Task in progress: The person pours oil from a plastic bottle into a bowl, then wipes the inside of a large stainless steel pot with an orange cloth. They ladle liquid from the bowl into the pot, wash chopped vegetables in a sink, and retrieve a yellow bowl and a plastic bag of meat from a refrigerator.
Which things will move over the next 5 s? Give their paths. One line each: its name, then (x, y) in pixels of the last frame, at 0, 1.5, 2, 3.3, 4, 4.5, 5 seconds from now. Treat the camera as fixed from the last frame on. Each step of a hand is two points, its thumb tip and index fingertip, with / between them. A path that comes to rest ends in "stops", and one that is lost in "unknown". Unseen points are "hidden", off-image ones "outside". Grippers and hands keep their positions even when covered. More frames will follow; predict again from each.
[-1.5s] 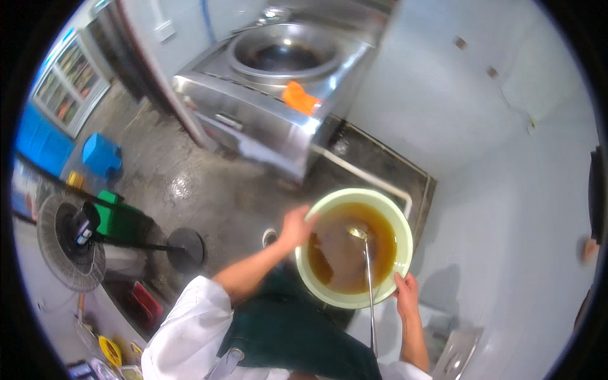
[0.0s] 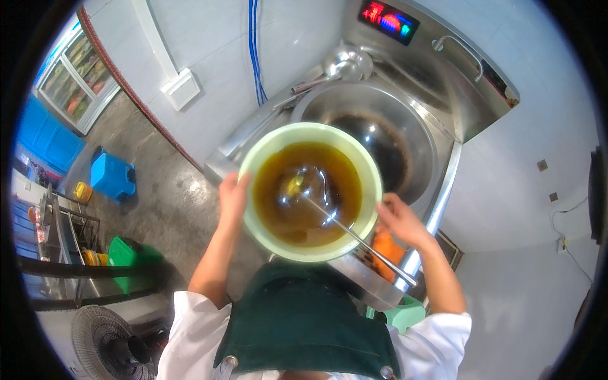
long-handled steel ladle: (334, 220) (364, 218) (422, 184) (353, 222) (395, 207) (422, 194) (382, 194)
left hand: (246, 173)/(249, 179) (247, 175)/(250, 174) (242, 179)/(245, 179) (247, 180)/(250, 185) (247, 182)/(252, 183) stops
right hand: (374, 209)/(378, 206) (424, 277)/(405, 265) (459, 250)/(443, 237) (398, 275)/(386, 262) (446, 273)/(428, 257) (431, 243)/(425, 233) (418, 270)/(416, 249)

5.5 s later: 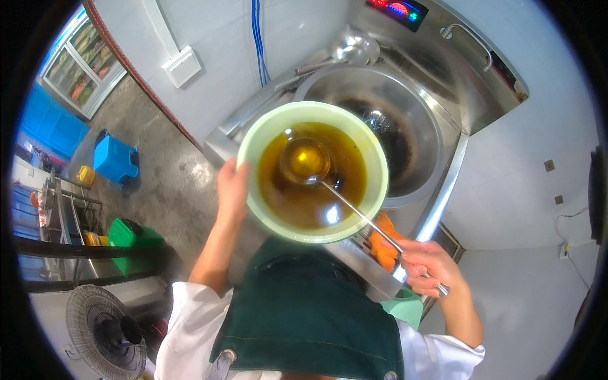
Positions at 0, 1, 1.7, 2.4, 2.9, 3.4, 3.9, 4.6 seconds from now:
long-handled steel ladle: (347, 203) (427, 179) (349, 199) (411, 181) (432, 176) (410, 163) (359, 206) (431, 176)
left hand: (246, 162)/(248, 166) (239, 165)/(244, 163) (244, 164)/(248, 160) (242, 166)/(247, 162) (237, 164)/(242, 165) (232, 166)/(237, 165) (240, 165)/(246, 162) (232, 167)/(237, 165)
right hand: (405, 257)/(387, 244) (432, 225)/(431, 215) (397, 263)/(383, 245) (465, 255)/(446, 238) (438, 220)/(435, 211) (436, 252)/(436, 228) (415, 254)/(398, 243) (466, 245)/(452, 228)

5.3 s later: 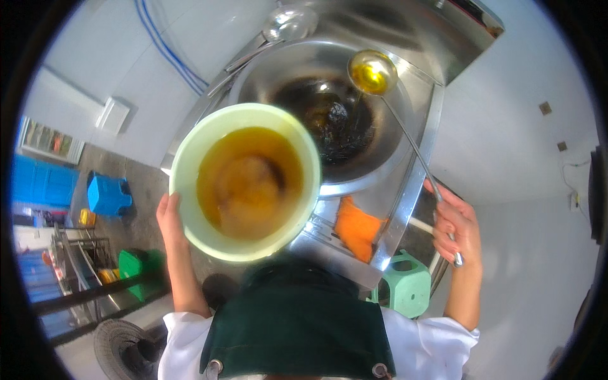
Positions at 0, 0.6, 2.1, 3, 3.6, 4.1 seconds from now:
pale green plastic bowl of oil: (245, 182) (238, 181) outside outside outside hidden
long-handled steel ladle: (401, 125) (277, 182) outside outside hidden hidden
left hand: (175, 193)/(179, 191) (187, 186)/(191, 180) (413, 341)/(418, 342) outside (310, 352)/(310, 352) (180, 274)/(183, 274)
right hand: (443, 205)/(429, 185) (332, 264)/(327, 231) outside outside outside (59, 303)/(59, 299)

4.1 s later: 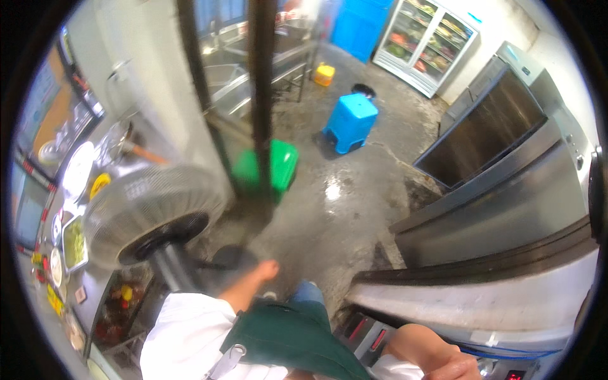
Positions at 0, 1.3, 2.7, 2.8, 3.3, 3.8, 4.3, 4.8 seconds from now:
rectangular steel pan: hidden (269, 42) (229, 41) (240, 41) (271, 65) (264, 52) stops
chopped green vegetables: hidden (281, 40) (281, 40) (281, 40) (281, 40) (215, 87) (215, 93) (212, 88)
left hand: (279, 268)/(276, 268) (369, 103)/(367, 103) (222, 61)/(216, 64) (234, 55)/(229, 58) (245, 73)/(243, 76) (213, 112)/(202, 118) (207, 113)/(217, 120) (211, 107)/(206, 114)
right hand: outside (393, 145)/(395, 150) (260, 42)/(258, 47) (267, 44)/(266, 48) (288, 66)/(291, 68) (242, 66)/(239, 68) (226, 92)/(227, 100) (226, 80)/(226, 81)

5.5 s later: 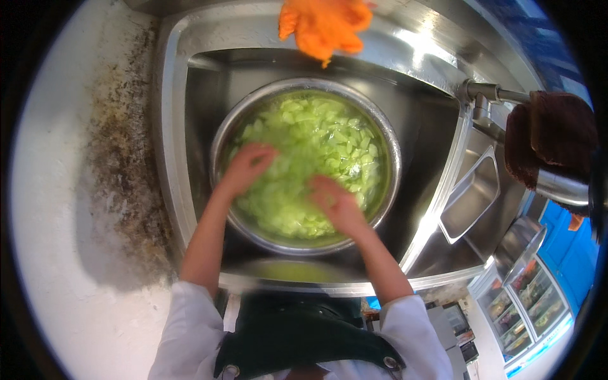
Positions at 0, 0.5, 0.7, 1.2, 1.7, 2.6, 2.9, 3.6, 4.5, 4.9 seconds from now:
left hand: (270, 161)/(271, 142) (276, 135)/(278, 141) (285, 168)/(284, 152) (250, 199)/(248, 183) (281, 175)/(256, 162) (255, 159)/(269, 155) (309, 186)/(298, 157) (300, 164)/(290, 150) (291, 151)/(284, 153) (277, 174)/(268, 153)
right hand: (316, 199)/(313, 181) (337, 144)/(322, 148) (309, 184)/(315, 167) (473, 114)/(474, 107) (367, 163)/(377, 152) (351, 156)/(345, 155) (325, 189)/(329, 163) (318, 171)/(321, 157) (314, 195)/(312, 167) (472, 152)/(464, 133)

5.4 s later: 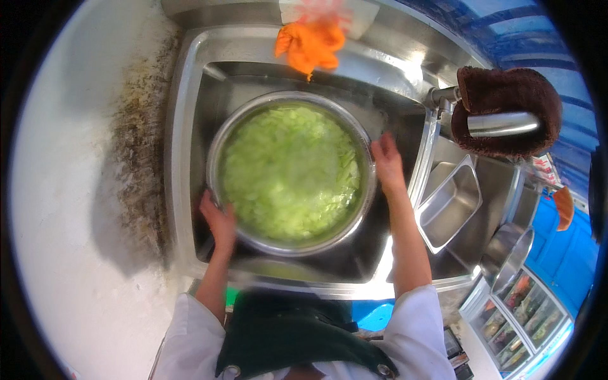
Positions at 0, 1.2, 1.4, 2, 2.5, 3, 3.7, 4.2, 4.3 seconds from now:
round steel colander: (292, 173) (361, 232) (388, 243) (415, 231) (419, 259) (417, 271) (406, 252) (406, 245) (406, 245)
chopped green vegetables: (291, 172) (351, 236) (382, 247) (414, 247) (412, 256) (409, 268) (402, 245) (398, 231) (397, 230)
round metal drain stopper: hidden hidden hidden (304, 227) (291, 162) (287, 163) hidden hidden hidden
left hand: (231, 202)/(208, 188) (217, 208)/(250, 201) (282, 214)/(285, 202) (405, 294)/(415, 270) (294, 163)/(291, 163) (288, 164)/(287, 162) (343, 192)/(342, 178) (400, 221)/(397, 215) (401, 220)/(398, 214)
right hand: (377, 140)/(382, 134) (461, 247)/(452, 242) (467, 263)/(461, 258) (462, 275)/(470, 271) (459, 287)/(466, 285) (458, 291)/(465, 290) (426, 306)/(433, 305) (408, 308)/(413, 301) (403, 316)/(407, 310)

